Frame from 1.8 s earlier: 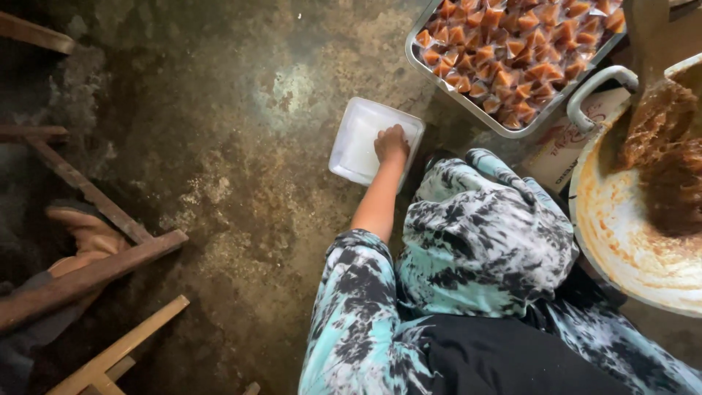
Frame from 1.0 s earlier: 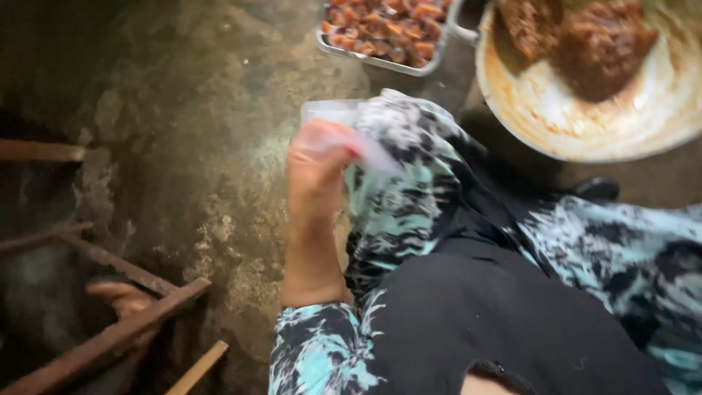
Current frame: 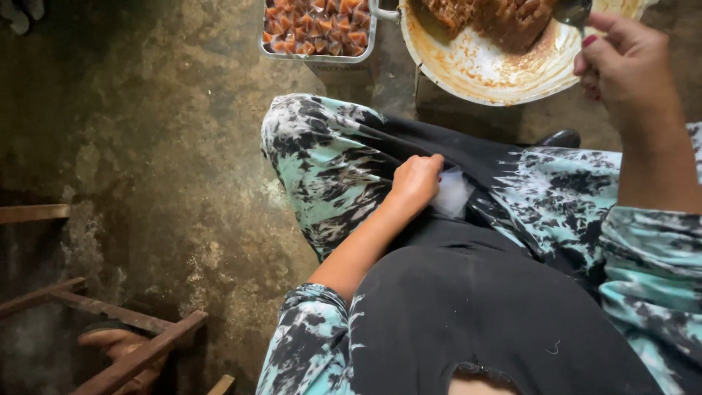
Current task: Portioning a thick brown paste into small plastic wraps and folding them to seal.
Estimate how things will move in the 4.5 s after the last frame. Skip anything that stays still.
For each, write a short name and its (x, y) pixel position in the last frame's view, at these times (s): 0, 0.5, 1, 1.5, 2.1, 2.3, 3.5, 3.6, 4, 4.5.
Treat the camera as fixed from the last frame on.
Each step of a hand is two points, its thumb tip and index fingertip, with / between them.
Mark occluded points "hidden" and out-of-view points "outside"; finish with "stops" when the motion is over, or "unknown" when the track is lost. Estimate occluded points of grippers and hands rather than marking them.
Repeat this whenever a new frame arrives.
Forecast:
small clear plastic wrap for paste: hidden hidden hidden (511, 22) (510, 47) (510, 53) (471, 62) (471, 63) (478, 60) (491, 79)
small metal spoon: (574, 15) (544, 45) (536, 45) (543, 41) (533, 60) (534, 63) (543, 33) (526, 47) (508, 45) (508, 45)
left hand: (431, 176)/(434, 173) (413, 157)/(425, 139) (452, 64)/(462, 47) (500, 57)/(499, 15) (510, 65)/(500, 28) (508, 71)/(501, 35) (471, 80)/(459, 49) (472, 81)/(460, 49) (458, 57)/(467, 48) (477, 69)/(481, 65)
right hand: (584, 36)/(578, 16) (554, 74)/(550, 50) (550, 89)/(551, 56) (548, 79)/(555, 43) (544, 86)/(554, 57) (543, 89)/(554, 61) (566, 68)/(558, 52) (543, 60)/(541, 47) (500, 72)/(495, 57) (510, 78)/(497, 57)

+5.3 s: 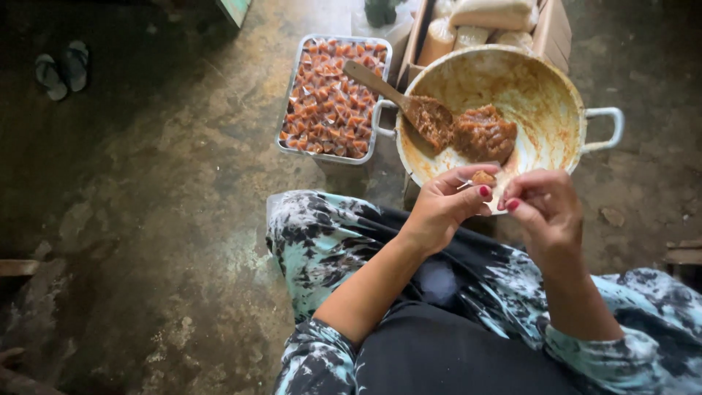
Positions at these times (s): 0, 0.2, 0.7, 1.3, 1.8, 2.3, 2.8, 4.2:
small clear plastic wrap for paste: (486, 183) (485, 176) (490, 175) (513, 194) (517, 205) (501, 184) (501, 195) (502, 181)
left hand: (486, 192)/(495, 170) (488, 186)/(496, 166) (493, 178)/(497, 166) (501, 197)/(511, 177) (510, 213)/(514, 185) (493, 175)/(500, 168) (490, 186)/(495, 181) (492, 177)/(497, 164)
right hand: (509, 201)/(519, 192) (501, 192)/(511, 193) (512, 184)/(514, 191) (514, 191)/(501, 154) (541, 199)/(504, 155) (498, 192)/(514, 183) (520, 185)/(513, 187) (507, 183)/(513, 165)

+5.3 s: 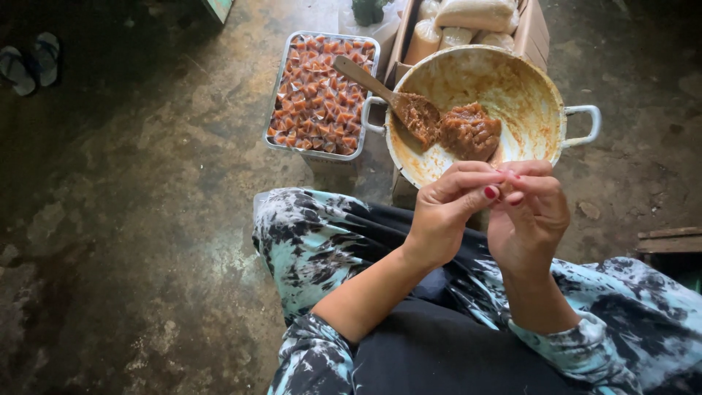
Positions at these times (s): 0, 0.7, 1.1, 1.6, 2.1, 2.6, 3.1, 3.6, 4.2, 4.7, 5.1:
small clear plastic wrap for paste: (503, 188) (498, 184) (493, 175) (496, 181) (495, 182) (488, 174) (492, 175) (478, 165) (480, 170) (485, 171) (461, 161)
left hand: (493, 189)/(495, 175) (488, 185)/(491, 171) (483, 181)/(481, 170) (489, 189)/(487, 175) (484, 179)/(486, 166) (481, 179)/(480, 165) (484, 180)/(486, 172) (464, 166)/(471, 157) (471, 169)/(472, 164) (475, 171)/(478, 164) (456, 167)/(453, 163)
right hand: (516, 192)/(517, 180) (541, 185)/(517, 172) (504, 179)/(509, 181) (504, 187)/(504, 184) (538, 176)/(517, 156) (499, 177)/(500, 174) (501, 178)/(499, 178) (498, 172)/(499, 156) (491, 158)/(487, 160) (496, 170)/(492, 168) (466, 160)/(469, 160)

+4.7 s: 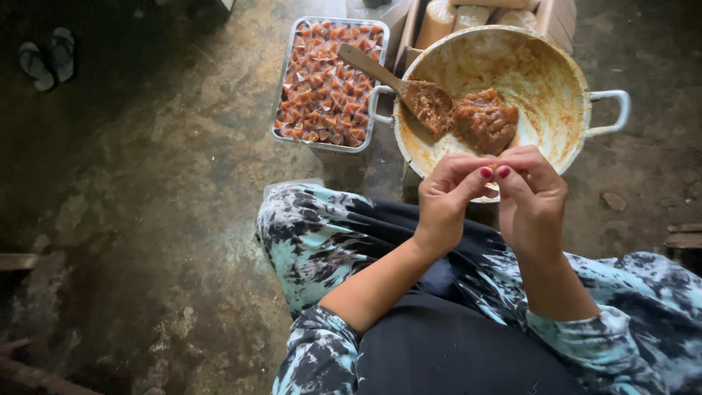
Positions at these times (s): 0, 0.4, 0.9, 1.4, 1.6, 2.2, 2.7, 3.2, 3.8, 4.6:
small clear plastic wrap for paste: (494, 168) (468, 156) (334, 114) hidden hidden hidden hidden hidden hidden hidden
small metal spoon: hidden hidden (486, 166) (490, 163) (469, 142) (453, 133) (460, 135) (455, 140) (457, 146) (454, 147)
left hand: (482, 168)/(485, 160) (462, 162)/(460, 158) (335, 110)/(325, 106) (420, 186)/(416, 180) (432, 190)/(432, 194) (435, 196)/(438, 203) (437, 194)/(432, 198) stops
right hand: (505, 166)/(502, 164) (474, 155)/(476, 155) (507, 160)/(504, 152) (503, 164)/(509, 162) (490, 160)/(485, 148) (462, 144)/(461, 141) (471, 152)/(467, 138) (469, 154)/(462, 141) (473, 158)/(466, 143) (467, 169)/(465, 150)

